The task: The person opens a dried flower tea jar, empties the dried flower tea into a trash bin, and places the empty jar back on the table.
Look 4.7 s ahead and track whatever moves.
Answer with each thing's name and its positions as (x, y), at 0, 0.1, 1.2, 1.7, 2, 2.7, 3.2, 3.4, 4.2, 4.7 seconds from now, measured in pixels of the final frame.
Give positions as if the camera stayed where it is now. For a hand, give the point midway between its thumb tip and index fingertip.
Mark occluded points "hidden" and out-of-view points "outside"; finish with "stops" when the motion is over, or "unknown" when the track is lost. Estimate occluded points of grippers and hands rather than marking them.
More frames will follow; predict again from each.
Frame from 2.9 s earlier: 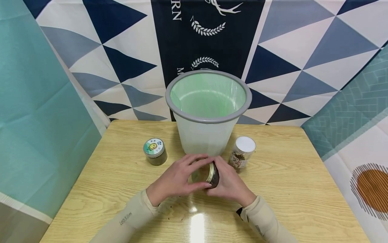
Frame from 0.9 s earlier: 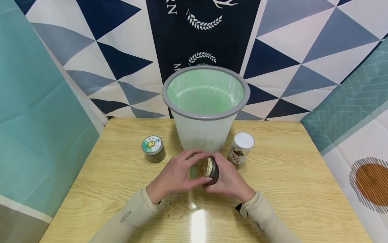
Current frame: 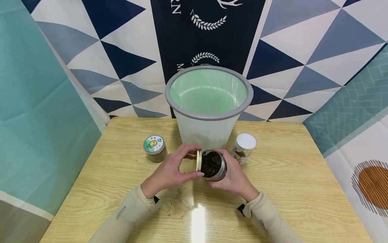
short clear tea jar: (214, 167) (214, 166) (220, 164) (222, 162) (222, 162) (229, 157) (244, 108) (245, 86) (237, 71) (239, 66)
gold metal lid: (199, 162) (197, 161) (183, 173) stops
dark dried flower tea: (212, 165) (212, 164) (219, 162) (222, 160) (221, 160) (229, 154) (244, 103) (244, 80) (236, 67) (237, 63)
left hand: (208, 161) (207, 160) (192, 170) (187, 174) (187, 175) (169, 135) (172, 85) (176, 81) (181, 81) (182, 79)
right hand: (215, 167) (216, 167) (221, 163) (224, 161) (223, 162) (229, 156) (244, 108) (243, 87) (239, 73) (240, 70)

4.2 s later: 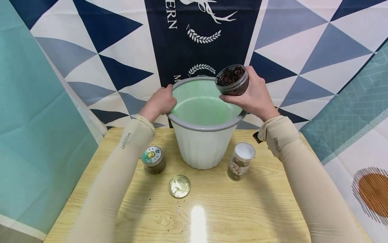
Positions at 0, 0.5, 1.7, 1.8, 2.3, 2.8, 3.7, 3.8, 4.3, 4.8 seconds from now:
short clear tea jar: (233, 81) (235, 76) (233, 65) (232, 66) (232, 66) (235, 65) (234, 65) (234, 65) (236, 62) (238, 63)
dark dried flower tea: (232, 78) (233, 73) (229, 65) (228, 66) (227, 69) (231, 68) (233, 68) (232, 68) (234, 68) (222, 87)
right hand: (235, 83) (236, 80) (238, 67) (238, 66) (239, 66) (241, 63) (240, 63) (239, 62) (243, 57) (245, 59)

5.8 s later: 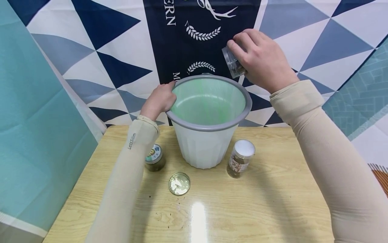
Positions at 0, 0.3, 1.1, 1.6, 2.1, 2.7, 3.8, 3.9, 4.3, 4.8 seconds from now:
short clear tea jar: (235, 60) (234, 60) (230, 65) (230, 70) (231, 73) (251, 80) (243, 159) (235, 163) (220, 179) (211, 182)
dark dried flower tea: (237, 70) (221, 89) hidden hidden hidden hidden hidden hidden hidden hidden
left hand: (180, 87) (180, 87) (179, 87) (178, 86) (180, 85) (176, 74) (219, 170) (216, 172) (209, 187) (205, 189)
right hand: (243, 51) (242, 46) (237, 50) (236, 62) (233, 73) (250, 81) (242, 158) (235, 162) (223, 178) (215, 182)

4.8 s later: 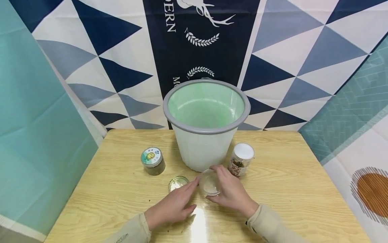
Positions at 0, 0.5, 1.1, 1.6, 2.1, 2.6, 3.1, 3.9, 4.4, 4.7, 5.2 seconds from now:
tall jar with white lid: (240, 161) (240, 161) (240, 161) (240, 161) (240, 161) (240, 161) (241, 161) (269, 145) (250, 154) (230, 172) (225, 176)
left hand: (204, 191) (201, 189) (200, 188) (197, 186) (209, 179) (236, 177) (243, 177) (240, 159) (240, 156) (233, 170) (230, 173)
right hand: (214, 184) (210, 183) (209, 183) (208, 185) (229, 169) (253, 154) (245, 161) (267, 141) (250, 156) (233, 172) (227, 179)

